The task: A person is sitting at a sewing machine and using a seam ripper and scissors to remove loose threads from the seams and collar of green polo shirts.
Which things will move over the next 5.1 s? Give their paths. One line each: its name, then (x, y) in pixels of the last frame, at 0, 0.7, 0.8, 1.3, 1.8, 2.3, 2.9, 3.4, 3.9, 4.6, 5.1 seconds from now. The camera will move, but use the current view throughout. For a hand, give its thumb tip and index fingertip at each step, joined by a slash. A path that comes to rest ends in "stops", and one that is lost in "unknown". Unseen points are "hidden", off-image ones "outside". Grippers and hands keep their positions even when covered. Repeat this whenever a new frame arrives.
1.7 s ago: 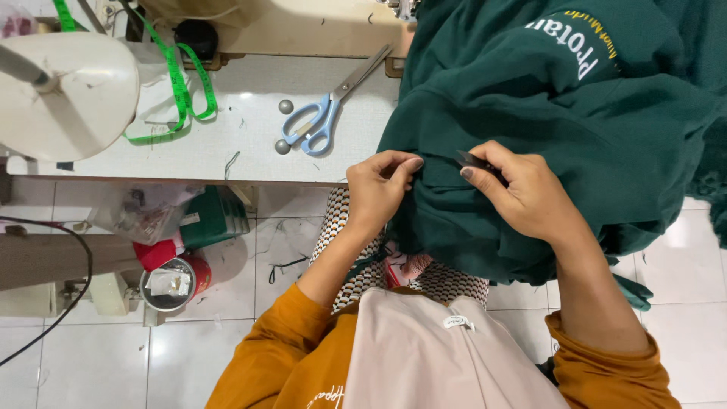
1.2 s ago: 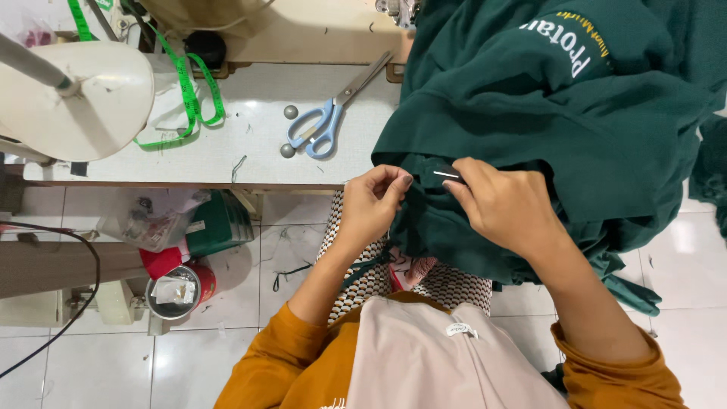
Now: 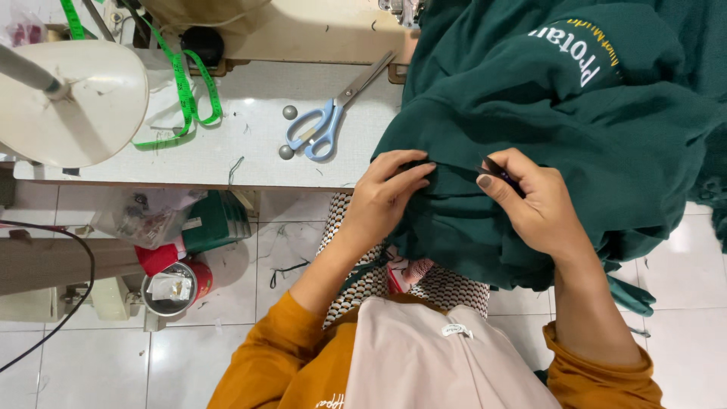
black thread snips: (498, 172) (495, 170) (493, 169) (441, 184) (437, 182) (504, 167) (502, 184) (454, 184) (501, 221) outside outside
green polo shirt with lettering: (545, 145) (548, 147) (546, 145) (546, 140) (545, 135) (535, 137) (541, 145) (549, 137) (559, 148) (581, 157) (607, 158)
left hand: (425, 181)/(435, 169) (421, 179)/(423, 181) (416, 183)/(416, 187) (419, 187)/(418, 193) (418, 193)/(418, 199) (418, 208)/(414, 189) (441, 189)/(443, 184) (445, 187)/(445, 187) (434, 189)/(437, 203) (500, 130)/(491, 131) (583, 105)/(572, 96)
right hand: (485, 179)/(481, 181) (485, 176)/(478, 181) (484, 179)/(480, 182) (445, 199)/(453, 191) (445, 196)/(449, 196) (492, 180)/(495, 182) (493, 194)/(495, 186) (463, 197)/(466, 196) (499, 232)/(505, 226) (697, 163)/(694, 165) outside

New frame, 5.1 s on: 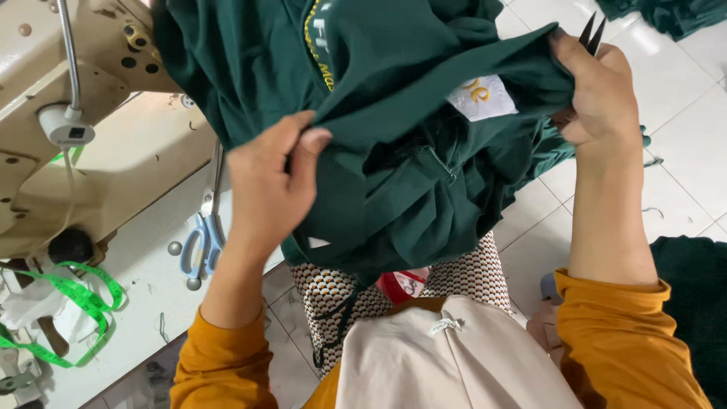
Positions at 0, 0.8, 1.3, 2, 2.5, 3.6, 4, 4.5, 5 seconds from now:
black thread snips: (591, 38) (607, 156) (539, 186) (472, 178) (468, 172) (470, 199) (462, 174) (472, 168) (500, 186)
green polo shirt with lettering: (409, 136) (420, 134) (439, 128) (437, 132) (436, 134) (434, 144) (435, 143) (437, 143) (418, 146)
left hand: (322, 139)/(318, 128) (477, 159)/(476, 129) (461, 151)/(470, 157) (470, 153)/(474, 163) (469, 168)/(473, 181) (433, 183)/(439, 191) (447, 192)/(452, 202) (459, 203)/(460, 215) (476, 206)/(478, 166)
right hand: (554, 40)/(558, 70) (580, 140)/(587, 133) (510, 175)/(517, 174) (467, 183)/(469, 180) (468, 186)/(466, 185) (457, 192)/(461, 196) (460, 183)/(467, 185) (467, 179)/(468, 182) (470, 183)/(470, 185)

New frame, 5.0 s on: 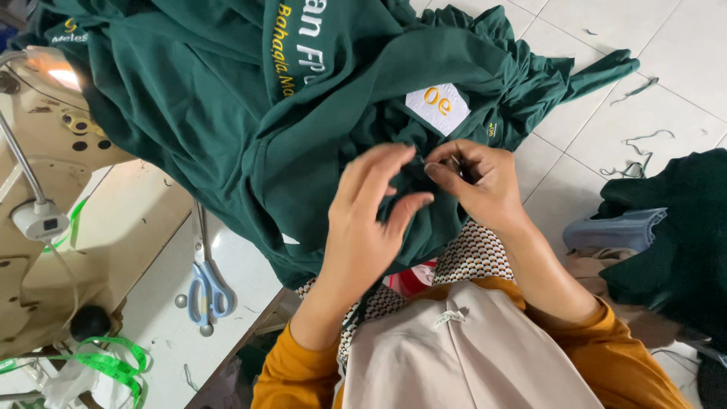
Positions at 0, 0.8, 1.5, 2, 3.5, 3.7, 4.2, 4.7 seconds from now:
black thread snips: (460, 167) (452, 167) (422, 155) (421, 145) (482, 144) (467, 177) (479, 177) (480, 189)
left hand: (427, 198)/(415, 160) (395, 148)/(401, 151) (405, 148)/(403, 155) (403, 155)/(408, 164) (390, 179)/(397, 173) (429, 162)/(389, 157) (395, 171)/(402, 156) (428, 176)/(433, 173)
right hand: (430, 171)/(431, 174) (422, 169)/(426, 161) (418, 164)/(430, 168) (423, 160)/(426, 165) (454, 156)/(438, 161) (432, 183)/(423, 165) (442, 180)/(443, 189) (439, 190)/(440, 196)

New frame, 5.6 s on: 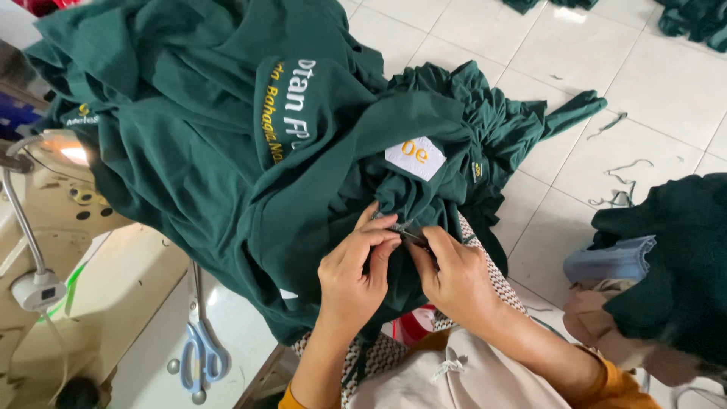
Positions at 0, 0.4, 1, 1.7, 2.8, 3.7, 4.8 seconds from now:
black thread snips: (412, 236) (410, 237) (434, 224) (428, 245) (464, 213) (515, 192) (458, 274)
green polo shirt with lettering: (354, 199) (353, 203) (357, 201) (354, 196) (355, 206) (355, 206) (368, 214)
left hand: (395, 243)/(398, 248) (393, 246)/(394, 248) (401, 245)/(400, 229) (390, 250)/(396, 246) (419, 326)/(418, 318) (407, 369)/(416, 371) (394, 298)/(384, 276)
right hand: (418, 249)/(419, 246) (416, 254)/(421, 249) (405, 230)/(405, 240) (420, 258)/(432, 261) (437, 209)/(435, 208) (483, 183)/(481, 177) (415, 292)/(411, 263)

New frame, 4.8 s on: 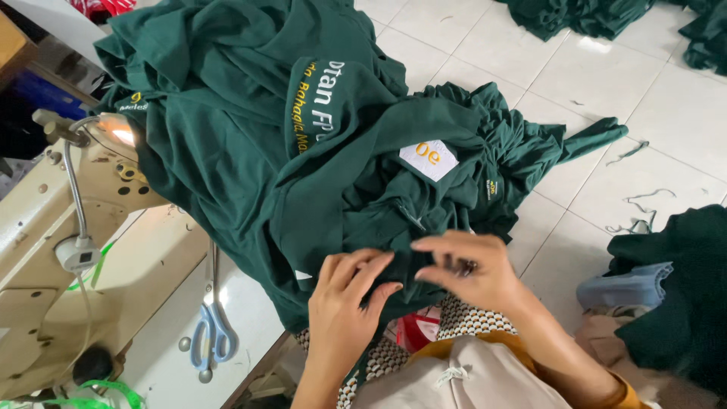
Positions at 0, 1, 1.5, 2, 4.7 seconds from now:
black thread snips: (461, 267) (492, 144) (445, 308) (504, 290) hidden
green polo shirt with lettering: (381, 204) (371, 206) (355, 232) (350, 235) (298, 240)
left hand: (399, 285)/(391, 263) (311, 244)/(261, 217) (239, 323)/(237, 306) (235, 351)/(237, 331) (34, 255)/(28, 245)
right hand: (419, 282)/(418, 254) (452, 154)/(461, 125) (425, 313)/(430, 301) (481, 279)/(480, 280) outside

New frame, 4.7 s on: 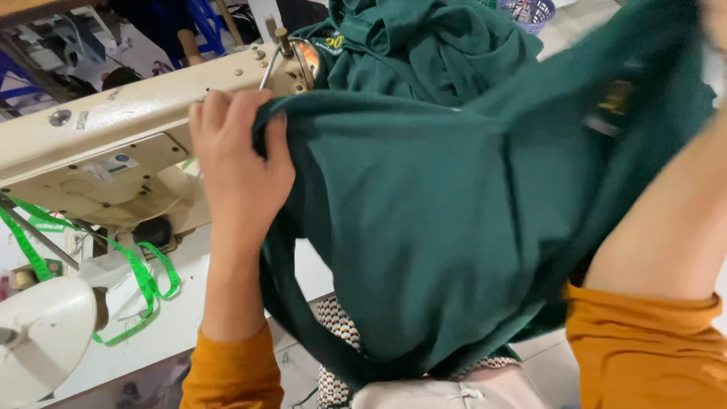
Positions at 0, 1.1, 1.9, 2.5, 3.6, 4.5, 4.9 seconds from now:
black thread snips: hidden (532, 141) (496, 123) (456, 235) (489, 235) (472, 251) (476, 243)
green polo shirt with lettering: (443, 222) (414, 243) (406, 231) (418, 240) (414, 239) (416, 244) (415, 246)
left hand: (273, 120)/(273, 110) (363, 256)/(373, 255) (397, 210)/(396, 189) (420, 224)/(423, 221) (426, 228)/(430, 223) (420, 226)/(428, 227) (429, 225)/(432, 231)
right hand: outside/(583, 2) (498, 159)/(486, 120) (456, 126)/(473, 95) (447, 226)/(447, 229) (456, 236)/(448, 235) (433, 242)/(439, 240) (434, 246)/(449, 236)

